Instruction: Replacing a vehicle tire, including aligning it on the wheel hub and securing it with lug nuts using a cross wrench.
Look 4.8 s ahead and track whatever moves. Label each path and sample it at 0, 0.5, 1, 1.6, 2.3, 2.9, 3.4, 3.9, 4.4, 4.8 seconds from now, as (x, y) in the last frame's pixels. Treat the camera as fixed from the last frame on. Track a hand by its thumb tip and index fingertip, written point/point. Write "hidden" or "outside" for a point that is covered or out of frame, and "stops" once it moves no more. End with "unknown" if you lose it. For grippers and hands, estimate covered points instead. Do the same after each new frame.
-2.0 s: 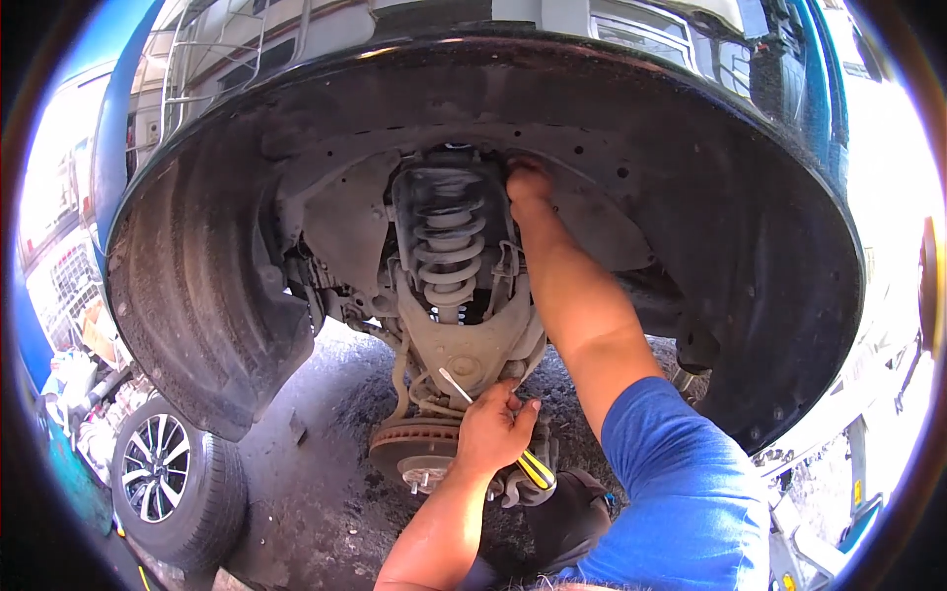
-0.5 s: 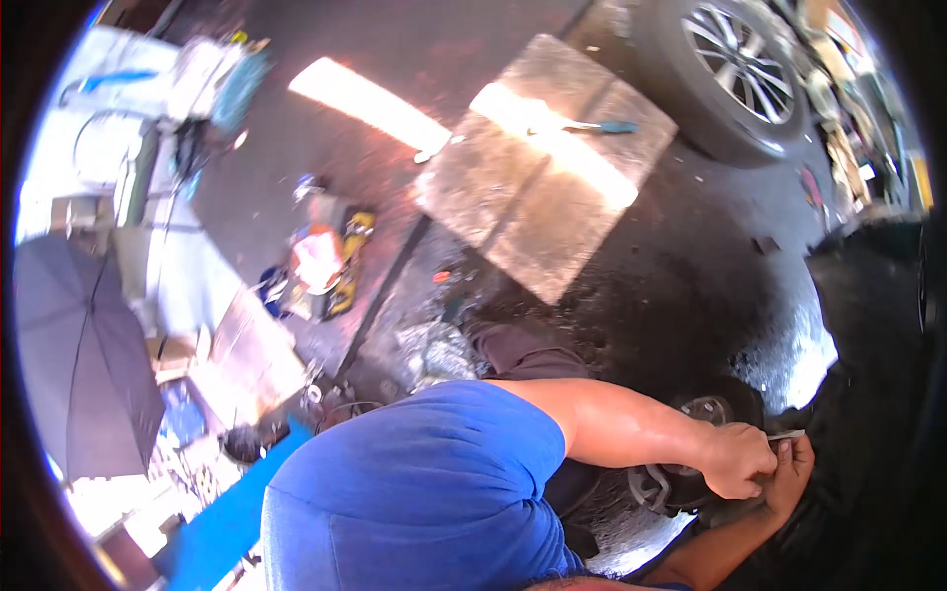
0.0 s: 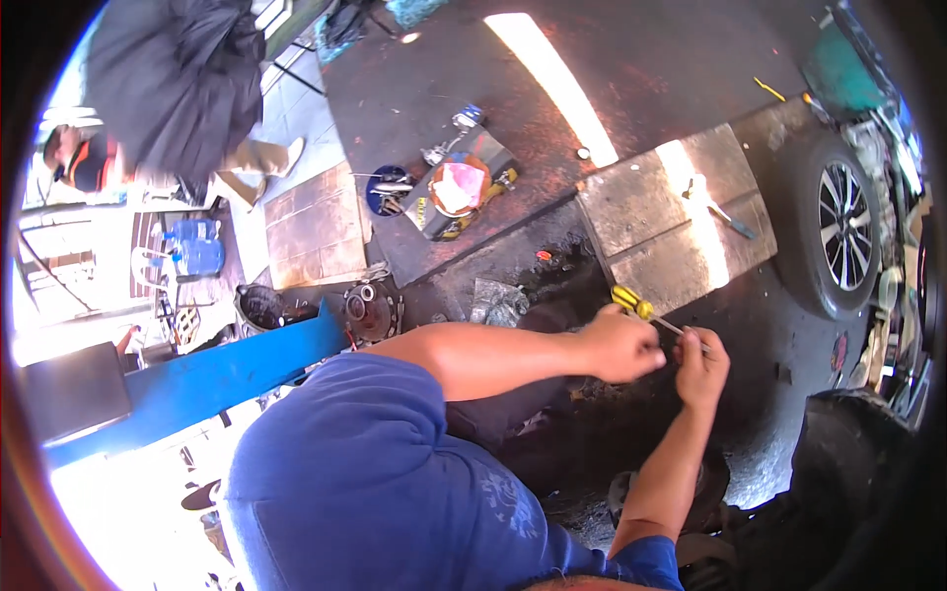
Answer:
yellow and black screwdriver: (651, 315) (420, 199) (381, 190) (404, 169) (404, 169) (404, 169) (404, 169) (404, 169) (404, 169) hidden
worn wooden box stool: (676, 222) (676, 222) (676, 222) (676, 222) (675, 218) (686, 212) (687, 206) (675, 153) (617, 85) (644, 56)
teal-handled ratchet wrench with socket: (718, 211) (718, 211) (718, 211) (718, 211) (713, 218) (712, 205) (713, 189) (697, 133) (628, 49) (631, 29)
left hand: (655, 362)/(643, 351) (448, 221)/(445, 225) (390, 215)/(394, 231) (550, 225)/(544, 232) (631, 169)/(615, 166) (656, 164)/(628, 161) (631, 162)/(611, 159) (606, 123)/(590, 119) (556, 76)/(531, 89) (640, 61)/(609, 47)
right hand: (688, 332)/(683, 333) (512, 289)/(520, 262) (579, 313)/(590, 314) (641, 326)/(647, 350) (718, 299)/(701, 313) (729, 289)/(710, 297) (740, 285)/(719, 289) (757, 236)/(738, 240) (697, 100)/(695, 117) (674, 87)/(687, 101)

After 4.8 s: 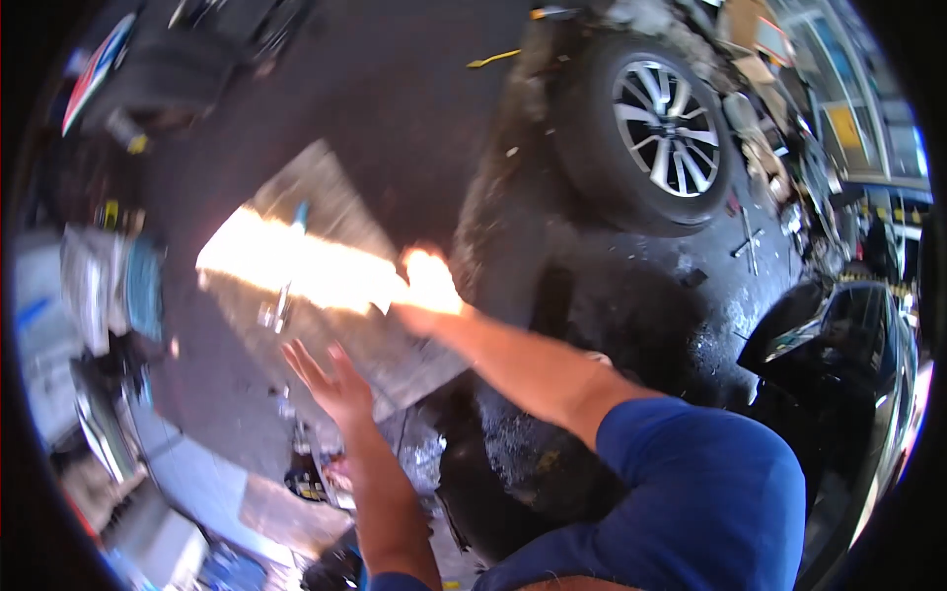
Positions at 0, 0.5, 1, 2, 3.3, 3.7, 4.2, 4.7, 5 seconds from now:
worn wooden box stool: (329, 281) (368, 384) stops
tire on black and silver alloy wheel: (656, 130) (656, 130) (657, 126) (708, 132) (783, 108) (748, 115) (713, 181) (729, 366) (681, 411)
left hand: (335, 352)/(298, 344) (553, 227)/(527, 208) (607, 209)/(595, 179) (579, 132)/(599, 148) (728, 40)/(721, 21) outside (751, 81)/(752, 76) (774, 342)/(793, 322) (767, 297)/(781, 279)
right hand: (385, 287)/(410, 268) (608, 164)/(614, 179) (634, 172)/(655, 176) (692, 144)/(688, 167) (814, 115)/(816, 141) (786, 69)/(799, 88) (767, 188)/(784, 205) (695, 403)/(677, 419) (642, 463)/(613, 481)

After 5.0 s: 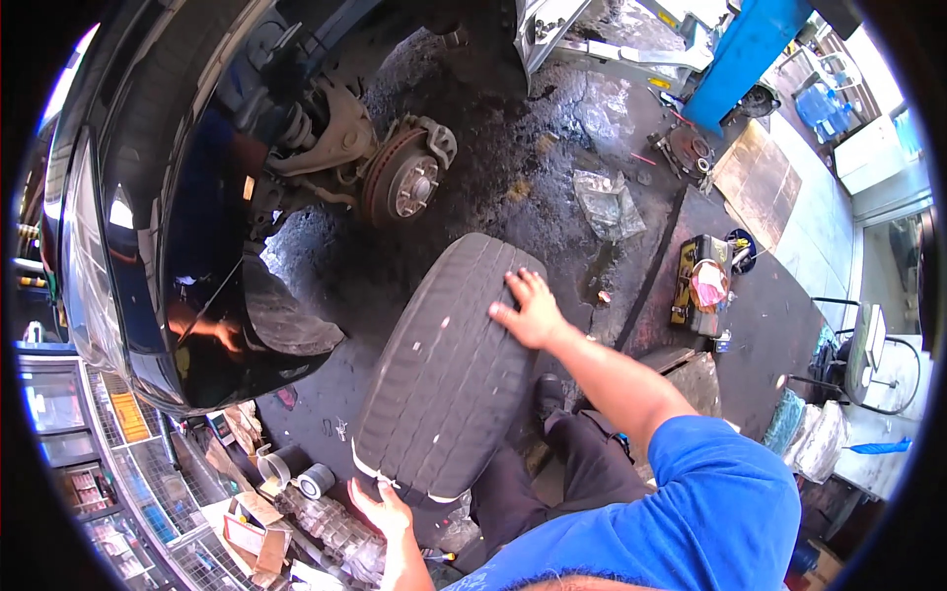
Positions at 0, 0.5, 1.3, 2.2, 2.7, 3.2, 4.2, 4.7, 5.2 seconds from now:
tire on black and silver alloy wheel: (448, 366) (479, 268) (519, 215) (455, 203) (446, 199) (440, 201) (456, 205) (437, 198) (425, 190)
left hand: (385, 480)/(352, 474) (450, 390)/(396, 372) (576, 288)/(556, 289) (495, 267)/(497, 275) (478, 240)/(456, 238) (466, 240)/(465, 241) (426, 208)/(425, 205) (393, 209)/(399, 210) (368, 204)/(379, 209)
right hand: (491, 312)/(513, 273) (572, 183)/(577, 184) (556, 203)/(545, 198) (510, 167)/(500, 175) (498, 177)/(482, 169) (495, 175)/(490, 171) (480, 137)/(468, 138) (439, 136)/(439, 139) (412, 136)/(418, 141)

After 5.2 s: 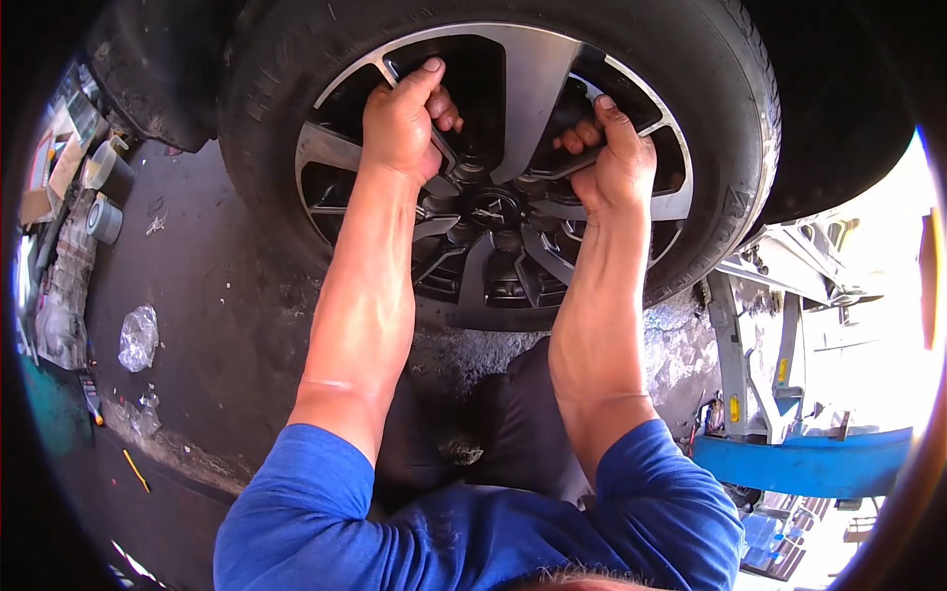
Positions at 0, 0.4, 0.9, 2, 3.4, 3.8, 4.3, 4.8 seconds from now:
tire on black and silver alloy wheel: (496, 174) (492, 167) (503, 153) (428, 158) (495, 160) stops
handful of chrome lug nuts: hidden hidden hidden (739, 239) (521, 295) (405, 233) outside (216, 17)
chrome lug nut: hidden hidden hidden hidden hidden (525, 217) (520, 185) (519, 172)
left hand: (436, 58)/(433, 87) (439, 58)/(436, 87) (403, 78)/(403, 106) (373, 50)/(385, 58) (507, 259)/(542, 252) (382, 201)/(403, 184) outside outside
right hand: (606, 95)/(598, 113) (601, 87)/(591, 98) (562, 109)/(555, 126) (734, 242)/(740, 230) (518, 323)/(518, 270) (504, 222)/(523, 205) (503, 188)/(524, 180) (507, 175)/(518, 171)

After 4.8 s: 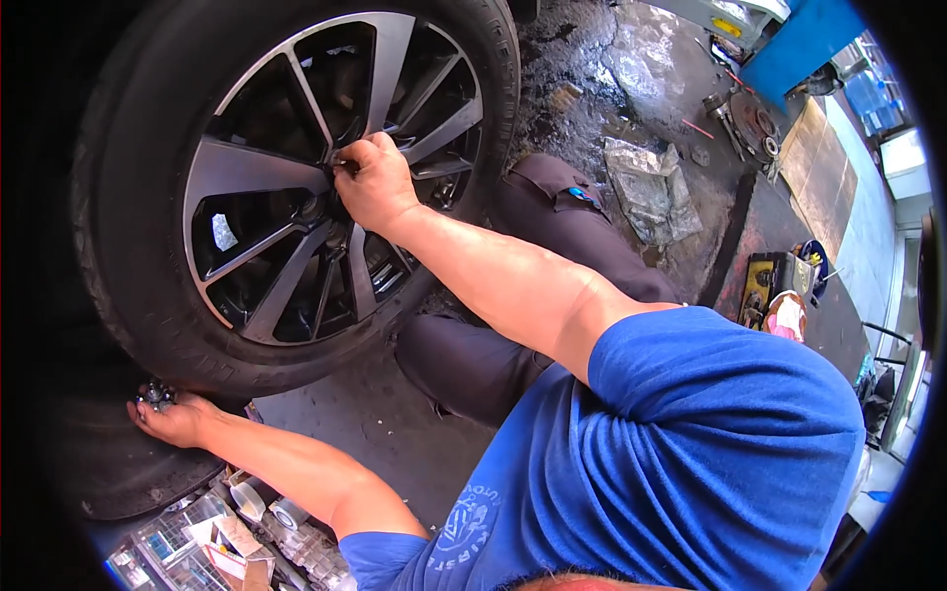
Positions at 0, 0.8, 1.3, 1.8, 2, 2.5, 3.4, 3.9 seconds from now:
handful of chrome lug nuts: (155, 396) (162, 398) (167, 378) (177, 404) (184, 391) (186, 396) (223, 422) (355, 305)
left hand: (140, 404)/(129, 396) (148, 407)/(137, 399) (149, 390)/(141, 373) (162, 412)/(154, 395) (168, 399)/(158, 384) (173, 406)/(166, 390) (216, 431)/(190, 409) (343, 302)/(342, 284)
right hand: (343, 171)/(343, 160) (339, 162)/(352, 154) (342, 171)/(347, 159) (332, 160)/(340, 169) (337, 157)/(350, 167) (337, 162)/(351, 164) (335, 249)/(332, 217) (366, 295)/(337, 280)

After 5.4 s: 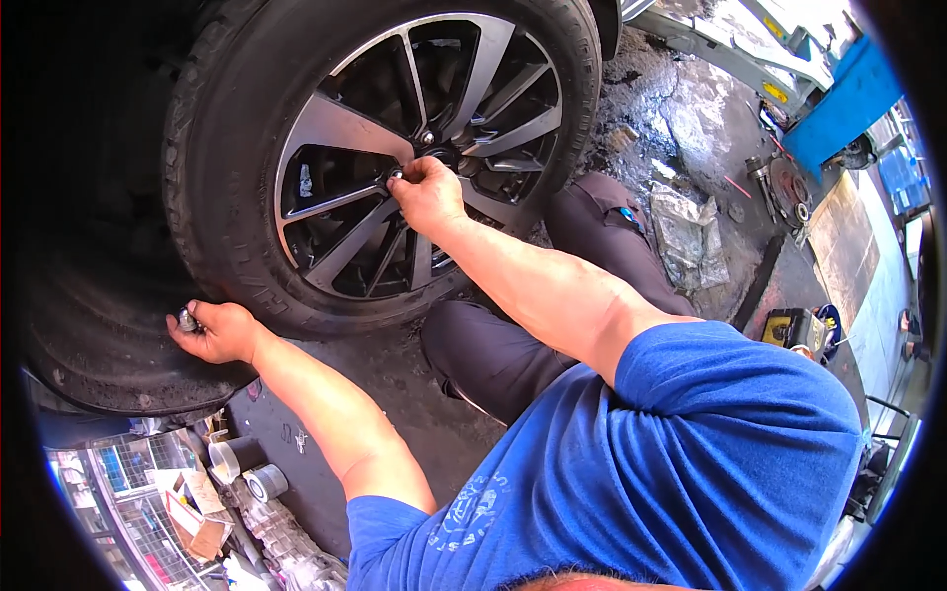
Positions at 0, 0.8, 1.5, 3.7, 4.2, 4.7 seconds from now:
handful of chrome lug nuts: (188, 319) (194, 331) (285, 315) (105, 199) (126, 210) (134, 215)
chrome lug nut: hidden hidden hidden (489, 222) (486, 179) (451, 168)
left hand: (188, 304)/(172, 312) (192, 314)/(176, 323) (283, 312)/(253, 304) (112, 165)/(108, 168) (135, 185)/(132, 174) (143, 191)/(139, 175)
right hand: (400, 184)/(407, 176) (395, 179)/(407, 186) (394, 174)/(396, 194) (491, 223)/(488, 219) (484, 178)/(489, 173) (453, 164)/(456, 160)

